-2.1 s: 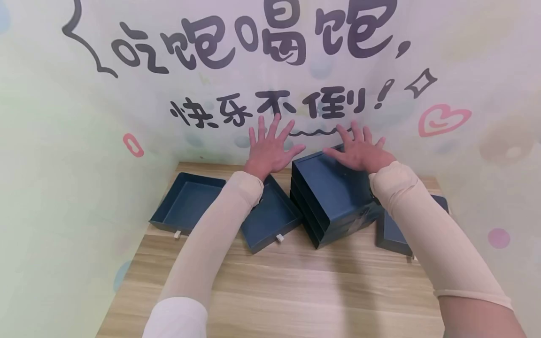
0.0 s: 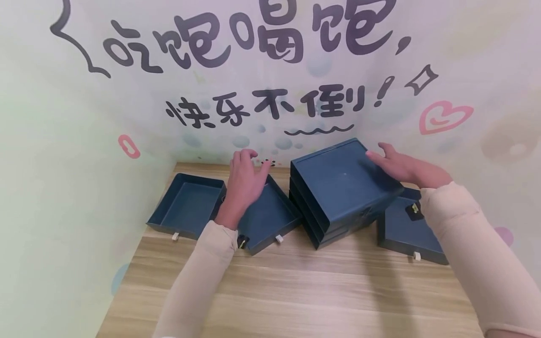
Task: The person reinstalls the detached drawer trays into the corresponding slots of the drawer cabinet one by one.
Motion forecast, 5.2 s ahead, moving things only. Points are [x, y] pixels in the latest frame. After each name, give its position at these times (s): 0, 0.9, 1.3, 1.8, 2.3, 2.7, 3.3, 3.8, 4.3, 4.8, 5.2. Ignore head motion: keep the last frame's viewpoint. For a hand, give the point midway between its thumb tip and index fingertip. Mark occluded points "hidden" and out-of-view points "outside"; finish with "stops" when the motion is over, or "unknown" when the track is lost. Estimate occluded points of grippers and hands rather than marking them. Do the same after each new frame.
blue drawer tray with white pull tab: [266, 215] [266, 215] [266, 215] [266, 215] [266, 215] [266, 215] [262, 206] [261, 206] [261, 207] [257, 208] [256, 210]
left hand: [262, 158] [265, 205] [280, 228] [281, 242] [280, 241] [281, 240] [278, 239] [275, 240] [271, 246] [260, 248] [255, 248]
right hand: [372, 147] [376, 162] stops

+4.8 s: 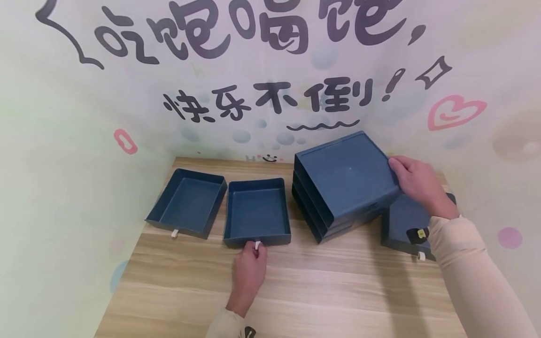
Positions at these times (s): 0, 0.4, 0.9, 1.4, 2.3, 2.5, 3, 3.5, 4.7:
blue drawer tray with white pull tab: [258, 212] [257, 214] [259, 218] [259, 219] [257, 217] [257, 216] [257, 215] [257, 216] [268, 220]
left hand: [260, 248] [256, 247] [249, 250] [241, 246] [234, 242] [233, 242] [234, 239] [232, 237] [238, 238]

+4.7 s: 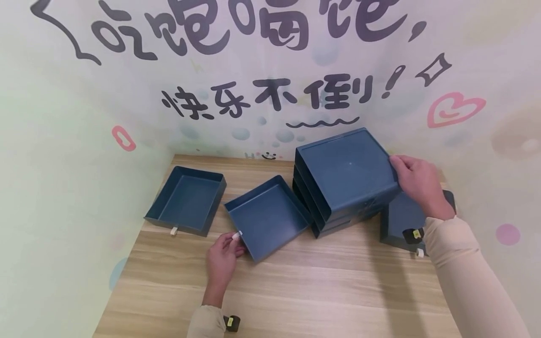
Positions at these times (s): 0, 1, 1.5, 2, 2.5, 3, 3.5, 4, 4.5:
blue drawer tray with white pull tab: [267, 218] [275, 222] [278, 221] [279, 221] [280, 221] [283, 220] [285, 220] stops
left hand: [238, 236] [243, 237] [246, 234] [248, 232] [249, 232] [253, 230] [257, 230] [259, 229] [262, 226]

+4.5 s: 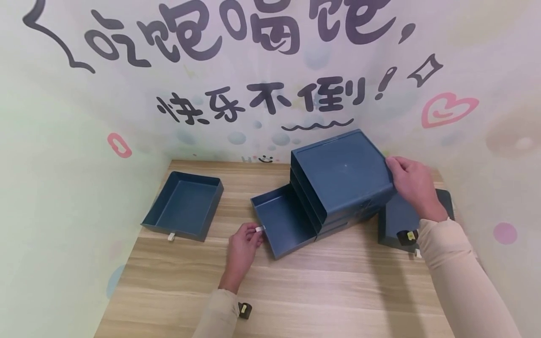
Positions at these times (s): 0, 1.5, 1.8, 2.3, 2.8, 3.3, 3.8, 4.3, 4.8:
blue drawer tray with white pull tab: [285, 221] [288, 220] [289, 220] [289, 219] [290, 218] [292, 219] [293, 218] stops
left hand: [259, 229] [266, 225] [267, 224] [268, 224] [271, 223] [274, 222] [277, 221] [282, 221] [285, 219]

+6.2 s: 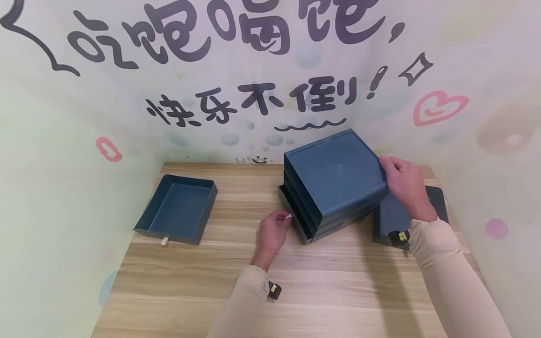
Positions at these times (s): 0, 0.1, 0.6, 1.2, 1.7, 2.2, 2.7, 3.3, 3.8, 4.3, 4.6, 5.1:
left hand: [289, 216] [290, 215] [292, 214] [294, 213] [294, 213] [274, 203] [254, 206] [221, 212] [181, 222] [160, 240] [155, 245] [155, 247]

